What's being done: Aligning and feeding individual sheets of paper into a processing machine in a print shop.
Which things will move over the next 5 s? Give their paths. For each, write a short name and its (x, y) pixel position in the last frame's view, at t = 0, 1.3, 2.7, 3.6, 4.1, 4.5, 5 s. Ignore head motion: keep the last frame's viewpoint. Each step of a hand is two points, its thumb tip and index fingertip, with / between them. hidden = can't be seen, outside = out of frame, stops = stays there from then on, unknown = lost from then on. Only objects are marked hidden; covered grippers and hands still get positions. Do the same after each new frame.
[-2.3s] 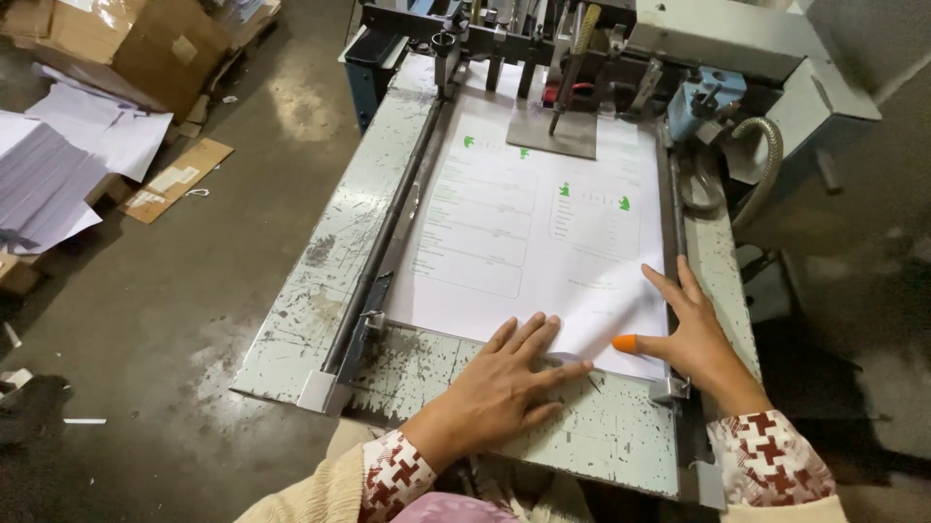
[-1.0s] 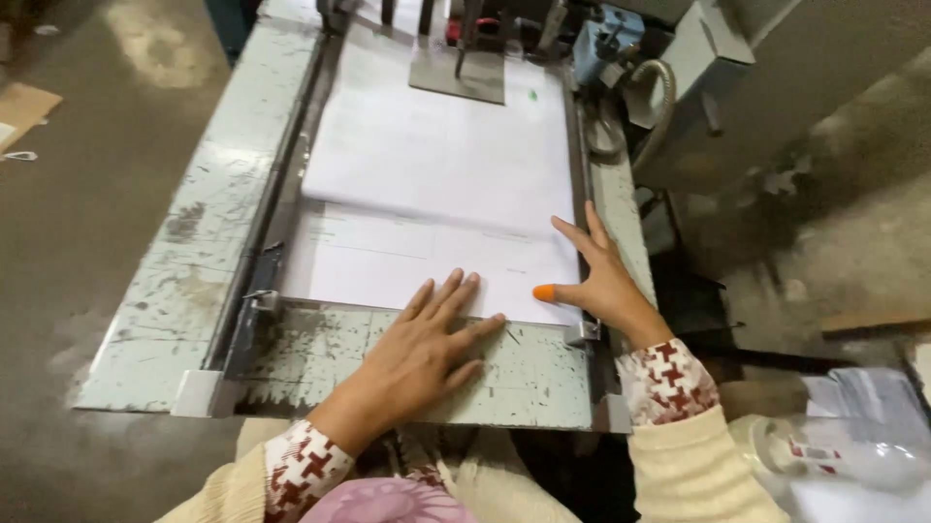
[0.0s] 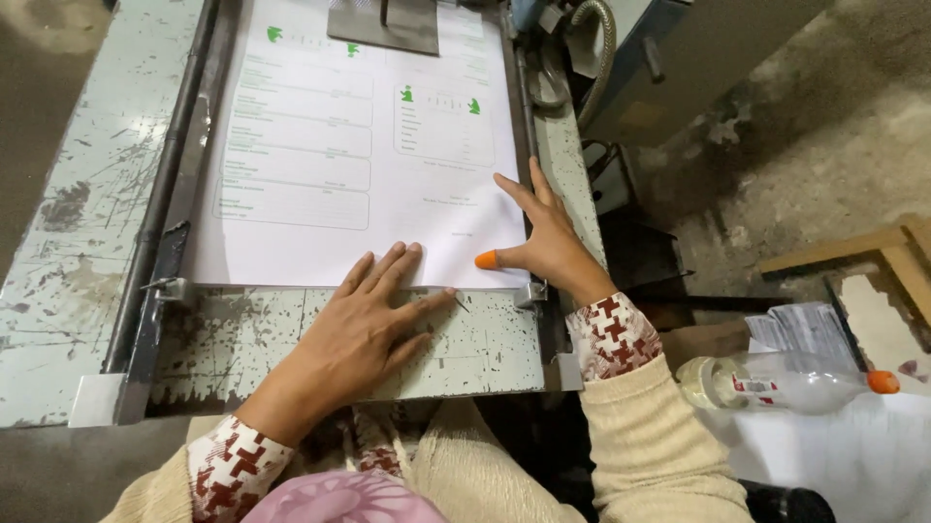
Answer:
white paper sheets with green print: (370, 148) (362, 154) (362, 158) (360, 160) stops
right hand: (477, 263)/(496, 176) (477, 264)/(491, 178) (454, 249)/(474, 160) (460, 249)/(466, 174) (466, 257)/(467, 183) (476, 260)/(470, 184) (473, 259)/(470, 189)

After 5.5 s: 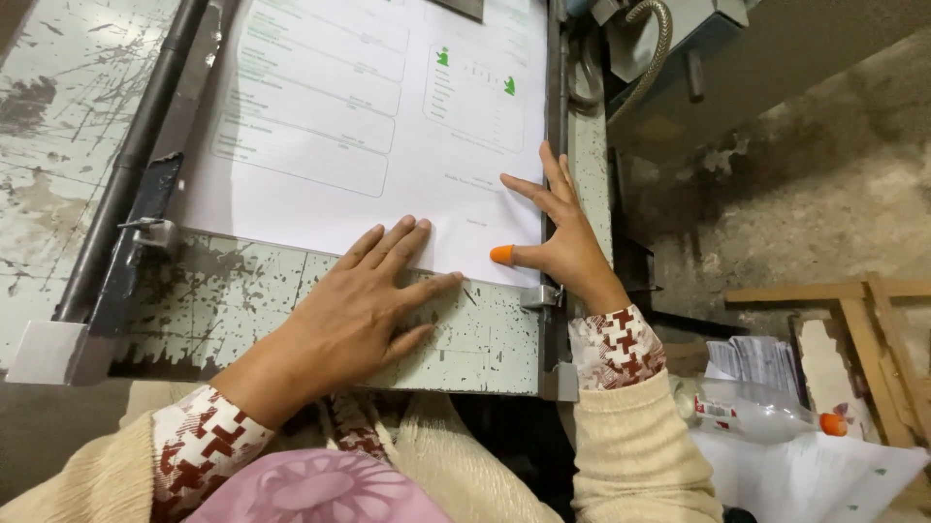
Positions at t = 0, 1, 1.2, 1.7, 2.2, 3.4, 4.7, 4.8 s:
right hand: (496, 254)/(500, 182) (493, 253)/(496, 188) (497, 256)/(496, 188) (494, 250)/(493, 195) (490, 247)/(494, 195) (498, 252)/(494, 195) (478, 254)/(529, 145) (477, 253)/(529, 146)

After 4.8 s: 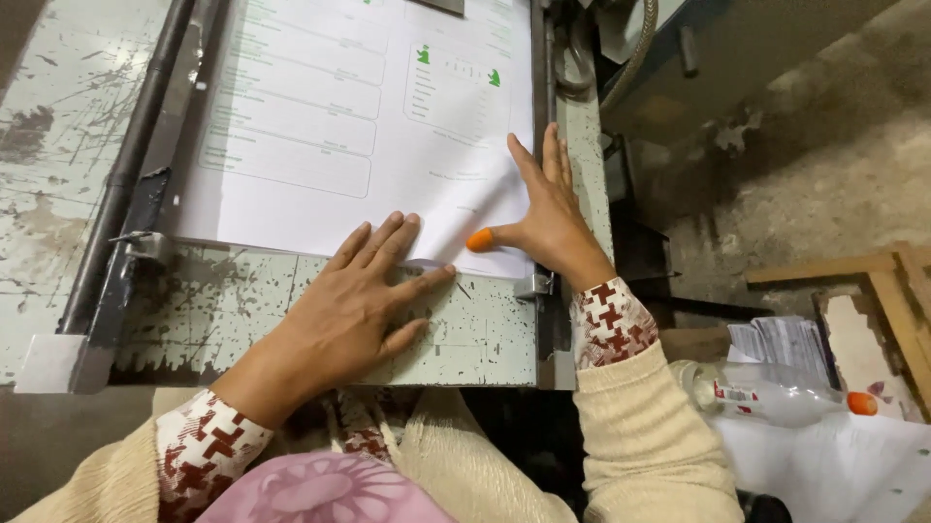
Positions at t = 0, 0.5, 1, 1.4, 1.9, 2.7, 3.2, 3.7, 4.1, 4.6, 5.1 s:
right hand: (468, 246)/(514, 135) (478, 245)/(508, 140) (480, 242)/(504, 148) (478, 241)/(499, 155) (479, 237)/(501, 152) (478, 239)/(497, 154) (475, 238)/(497, 158) (479, 241)/(497, 161) (482, 235)/(497, 160) (517, 258)/(504, 230) (512, 247)/(505, 234)

